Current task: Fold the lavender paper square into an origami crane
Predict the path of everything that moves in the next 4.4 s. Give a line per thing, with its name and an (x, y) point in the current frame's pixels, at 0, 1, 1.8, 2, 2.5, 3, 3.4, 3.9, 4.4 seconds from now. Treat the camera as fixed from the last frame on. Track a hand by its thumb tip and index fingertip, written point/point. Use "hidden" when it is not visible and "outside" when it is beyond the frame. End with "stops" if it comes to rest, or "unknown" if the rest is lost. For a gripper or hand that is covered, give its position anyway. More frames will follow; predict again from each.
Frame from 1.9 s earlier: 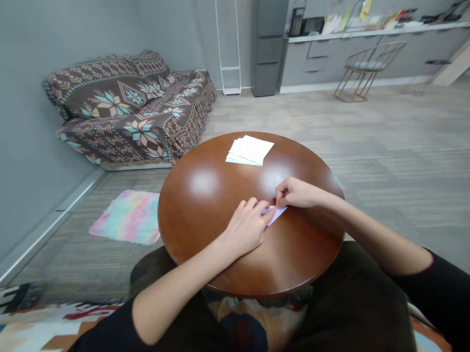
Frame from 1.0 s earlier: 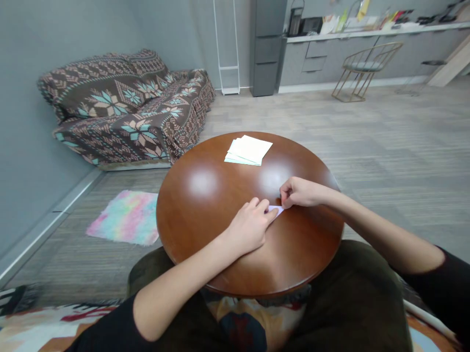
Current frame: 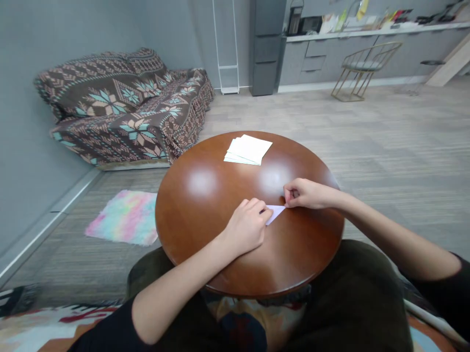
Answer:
folded lavender origami paper: (272, 212) (262, 215) (266, 207) (266, 214) (266, 225) (257, 229) (255, 233) stops
left hand: (264, 221)/(269, 220) (251, 214)/(250, 218) (279, 217)/(272, 210) (275, 216)/(270, 215) (274, 215)/(266, 220) (271, 214)/(268, 217) stops
right hand: (289, 205)/(291, 206) (280, 207)/(282, 207) (262, 202)/(266, 206) (262, 205)/(267, 210) (266, 198)/(270, 209) (269, 208)/(268, 204) (269, 212)/(270, 210) (272, 211)/(271, 212) (269, 208)/(270, 214)

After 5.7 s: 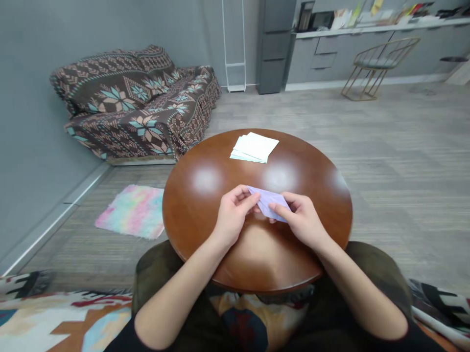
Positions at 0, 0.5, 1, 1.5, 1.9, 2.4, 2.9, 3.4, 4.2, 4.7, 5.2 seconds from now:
folded lavender origami paper: (271, 203) (270, 203) (268, 200) (272, 220) (273, 212) (272, 214) (272, 215) (271, 216) (265, 213) (260, 223) (261, 225)
left hand: (263, 195)/(259, 199) (259, 195)/(257, 200) (259, 192)/(251, 194) (268, 202)/(264, 204) (268, 199)/(264, 201) (268, 202)/(265, 203) (268, 202)/(263, 203) (268, 201)/(263, 202) (271, 204)/(266, 202) (277, 215)/(270, 218) (276, 216)/(273, 218)
right hand: (269, 205)/(272, 215) (269, 205)/(274, 216) (268, 204)/(274, 215) (270, 207)/(267, 204) (268, 206)/(267, 209) (265, 205)/(267, 212) (264, 206)/(267, 213) (263, 206)/(267, 213) (271, 199)/(273, 203) (273, 211)/(274, 213) (276, 210)/(275, 213)

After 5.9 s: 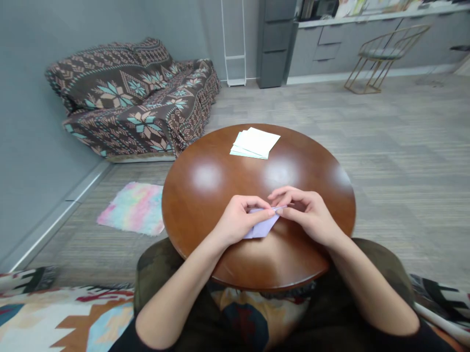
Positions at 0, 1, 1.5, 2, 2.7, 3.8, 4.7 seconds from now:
folded lavender origami paper: (261, 224) (258, 229) (258, 231) (257, 233) (258, 228) (269, 212) (268, 204)
left hand: (278, 214)/(274, 216) (278, 210)/(273, 211) (276, 210)/(272, 214) (278, 214)/(271, 216) (278, 213)/(271, 216) (262, 195)/(256, 193) (268, 202)/(262, 206)
right hand: (276, 211)/(280, 216) (274, 205)/(276, 211) (273, 206)/(274, 211) (274, 207)/(275, 211) (280, 200)/(278, 208) (259, 210)/(265, 220) (262, 207)/(263, 208)

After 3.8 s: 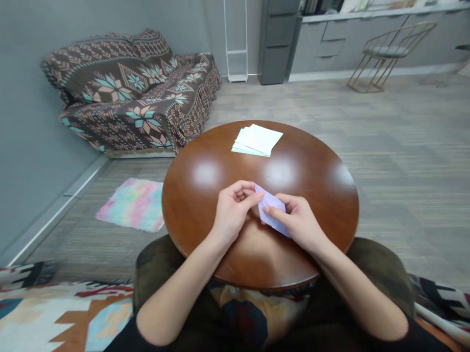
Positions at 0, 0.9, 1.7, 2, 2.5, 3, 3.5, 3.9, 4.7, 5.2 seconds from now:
folded lavender origami paper: (272, 210) (272, 203) (269, 207) (270, 210) (264, 205) (271, 203) (260, 195) (260, 204) stops
left hand: (266, 194)/(259, 191) (272, 200)/(266, 204) (250, 180)/(252, 189) (266, 193)/(258, 202) (256, 185)/(248, 199) (272, 201)/(267, 211) (257, 192)/(254, 199) (233, 191)/(235, 188) (259, 199)/(257, 196) (256, 200)/(260, 197)
right hand: (262, 209)/(267, 218) (266, 206)/(266, 206) (262, 210)/(262, 209) (261, 212)/(261, 211) (263, 206)/(262, 211) (265, 206)/(262, 209) (266, 213)/(266, 213) (278, 214)/(280, 217) (270, 195)/(274, 197) (271, 194)/(266, 193)

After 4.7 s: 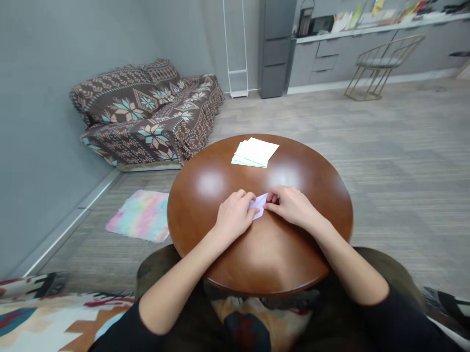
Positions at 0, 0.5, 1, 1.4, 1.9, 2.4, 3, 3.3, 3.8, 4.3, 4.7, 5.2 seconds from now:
folded lavender origami paper: (257, 207) (258, 210) (258, 215) (258, 215) (259, 215) (260, 215) (261, 215) (261, 215) (262, 214) (264, 230) stops
left hand: (256, 208)/(254, 205) (254, 209)/(258, 205) (255, 212)/(259, 213) (254, 211)/(258, 210) (253, 210)/(258, 210) (255, 208)/(261, 210) (256, 207)/(261, 209) (253, 211)/(261, 214) (257, 212)/(260, 218) (264, 224)/(264, 226) (269, 225)/(269, 220) (268, 226)/(270, 215)
right hand: (267, 204)/(270, 206) (267, 203)/(263, 202) (266, 207)/(263, 210) (266, 207)/(264, 210) (266, 207)/(264, 211) (267, 207)/(266, 211) (269, 209)/(266, 212) (274, 211)/(263, 213) (274, 213)/(264, 215) (276, 207)/(272, 208) (272, 208)/(268, 206) (271, 205)/(272, 204)

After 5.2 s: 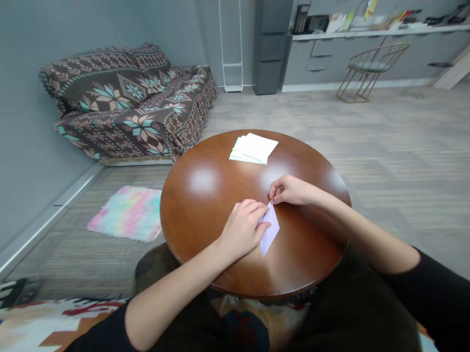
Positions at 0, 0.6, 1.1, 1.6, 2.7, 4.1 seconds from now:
left hand: (269, 224)/(271, 213) (268, 224)/(273, 213) (268, 223)/(273, 212) (267, 223)/(269, 215) (268, 234)/(270, 223) (257, 225)/(267, 219)

